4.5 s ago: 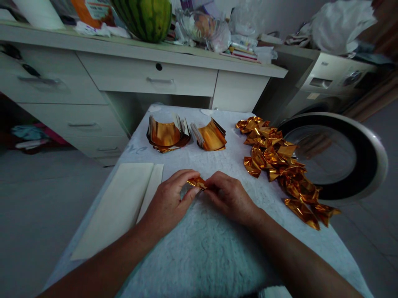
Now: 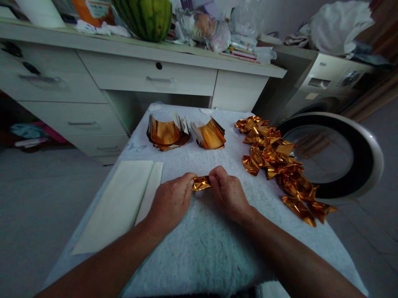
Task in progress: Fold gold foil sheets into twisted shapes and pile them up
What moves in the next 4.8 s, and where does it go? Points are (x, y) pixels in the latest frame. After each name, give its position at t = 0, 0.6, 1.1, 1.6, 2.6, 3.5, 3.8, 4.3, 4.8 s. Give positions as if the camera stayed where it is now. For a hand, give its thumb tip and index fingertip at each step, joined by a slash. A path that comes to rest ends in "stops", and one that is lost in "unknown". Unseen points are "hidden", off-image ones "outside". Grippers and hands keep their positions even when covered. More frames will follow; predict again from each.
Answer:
right hand: (212, 177)/(210, 181) (212, 177)/(210, 181) (211, 179)/(208, 178) (208, 180)/(204, 177) (211, 179)/(205, 175) (211, 181)/(205, 176) (209, 182)/(204, 177) stops

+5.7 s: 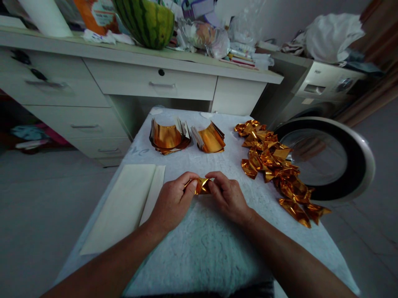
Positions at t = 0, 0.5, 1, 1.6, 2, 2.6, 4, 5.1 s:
folded gold foil piece: (201, 186) (200, 186) (200, 186) (200, 180) (198, 183) (234, 149) hidden hidden
left hand: (196, 181)/(201, 184) (193, 185)/(200, 183) (194, 186)/(199, 183) (188, 180)/(196, 180) (189, 184)/(195, 179) (195, 181)/(196, 175) (197, 188)/(201, 183) (196, 192)/(201, 191)
right hand: (211, 183)/(205, 180) (212, 183)/(207, 178) (211, 183)/(207, 182) (212, 187)/(211, 178) (215, 189)/(207, 187) (242, 162)/(239, 158) (225, 161)/(225, 158) (232, 149)/(228, 153)

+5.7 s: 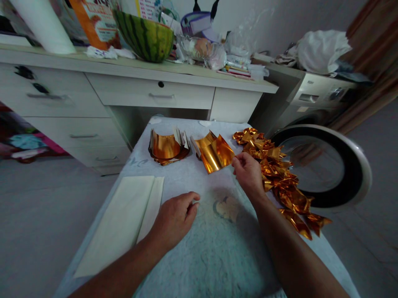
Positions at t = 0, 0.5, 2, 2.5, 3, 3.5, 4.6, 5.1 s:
gold foil sheet with white back: (217, 155) (212, 158) (199, 210) (199, 211) (199, 210) (200, 201) (203, 196) (199, 194)
left hand: (196, 204)/(201, 202) (193, 194)/(182, 174) (191, 195)/(193, 202) (192, 195)/(191, 204) (192, 196)/(191, 204) (191, 189)/(194, 183) (189, 211)/(198, 192) (197, 215)/(208, 211)
right hand: (234, 159)/(233, 163) (234, 163)/(239, 163) (214, 162)/(214, 152) (197, 175)/(196, 163) (195, 172)/(196, 156) (220, 184)/(211, 169) (222, 196)/(215, 193) (223, 197)/(218, 199)

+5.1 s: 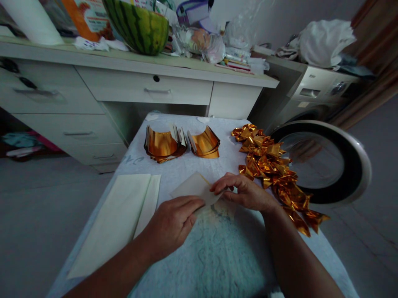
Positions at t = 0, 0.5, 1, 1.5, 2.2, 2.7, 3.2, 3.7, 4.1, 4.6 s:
left hand: (194, 213)/(205, 209) (189, 199)/(190, 202) (183, 196)/(184, 188) (183, 195)/(184, 185) (188, 195)/(190, 186) (189, 190)/(190, 194) stops
right hand: (221, 195)/(216, 197) (206, 189)/(203, 182) (203, 189)/(204, 180) (203, 189)/(204, 181) (207, 187)/(208, 187) (211, 183)/(212, 184) (212, 181)/(213, 185) stops

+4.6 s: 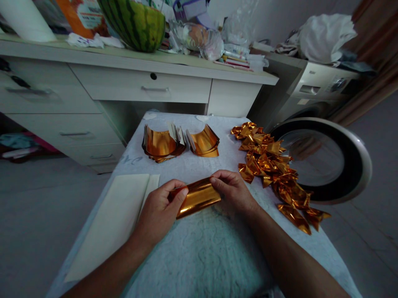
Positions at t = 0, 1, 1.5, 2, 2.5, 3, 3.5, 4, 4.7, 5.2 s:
left hand: (187, 189)/(189, 194) (183, 195)/(187, 194) (186, 195)/(193, 197) (194, 203)/(199, 194) (194, 204)/(199, 193) (192, 206)/(197, 204) (192, 206)/(197, 204) (193, 206)/(197, 206) (194, 206)/(198, 207) (198, 207)/(199, 207)
right hand: (210, 179)/(210, 185) (206, 186)/(206, 189) (208, 187)/(208, 182) (207, 188)/(206, 189) (205, 191)/(198, 191) (204, 194)/(198, 190) (204, 195)/(198, 189) (204, 195)/(198, 190) stops

